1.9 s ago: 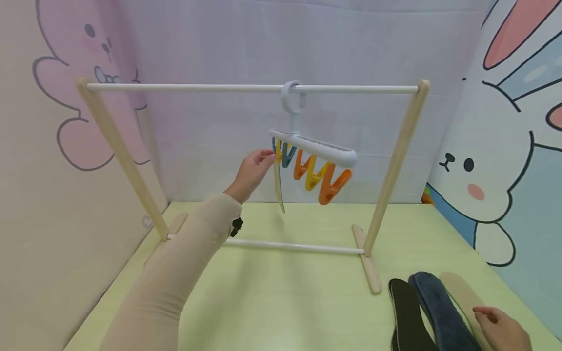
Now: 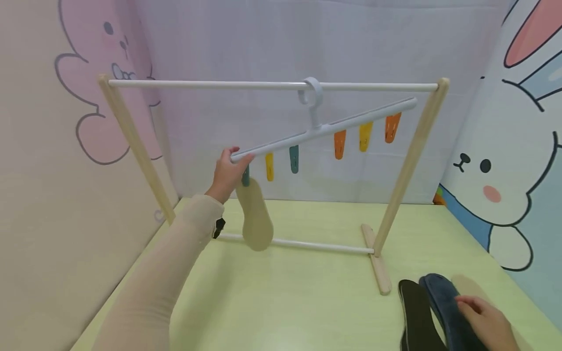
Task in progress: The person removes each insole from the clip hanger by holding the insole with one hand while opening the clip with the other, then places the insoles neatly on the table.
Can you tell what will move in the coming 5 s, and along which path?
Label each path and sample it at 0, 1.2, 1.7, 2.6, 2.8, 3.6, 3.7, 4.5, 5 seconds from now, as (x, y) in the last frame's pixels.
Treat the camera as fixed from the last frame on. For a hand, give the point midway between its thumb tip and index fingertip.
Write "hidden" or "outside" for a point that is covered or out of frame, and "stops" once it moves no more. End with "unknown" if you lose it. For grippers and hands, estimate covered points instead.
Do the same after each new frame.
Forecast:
white clip hanger with colored pegs: (319, 132) (329, 132) (336, 132) (343, 132) stops
beige insole: (255, 214) (259, 227) (275, 235) (290, 241) (291, 240) (292, 243) (292, 243) (307, 249) (310, 247)
left hand: (242, 151) (264, 177) (274, 183) (289, 189) (290, 187) (290, 183) (291, 184) (294, 186) (289, 184)
right hand: (454, 298) (370, 275) (328, 254) (294, 241) (291, 234) (289, 224) (290, 226) (306, 233) (309, 232)

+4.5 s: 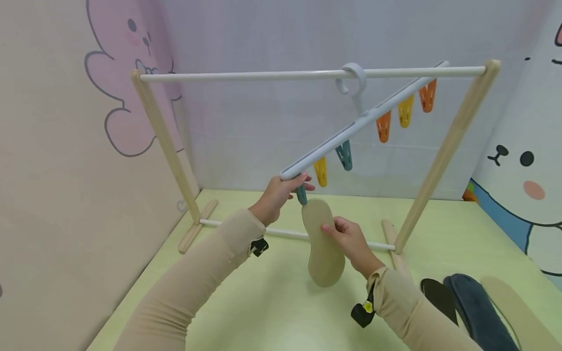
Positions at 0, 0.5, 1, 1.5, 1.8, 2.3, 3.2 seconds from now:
white clip hanger with colored pegs: (364, 121) (362, 123) (357, 125) (352, 125) (350, 124) stops
beige insole: (323, 243) (326, 241) (338, 242) (351, 243) (356, 245) (365, 258) (390, 273)
left hand: (308, 178) (304, 175) (288, 166) (266, 155) (270, 158) stops
right hand: (320, 226) (323, 225) (335, 225) (348, 226) (352, 227) (360, 229) (387, 242)

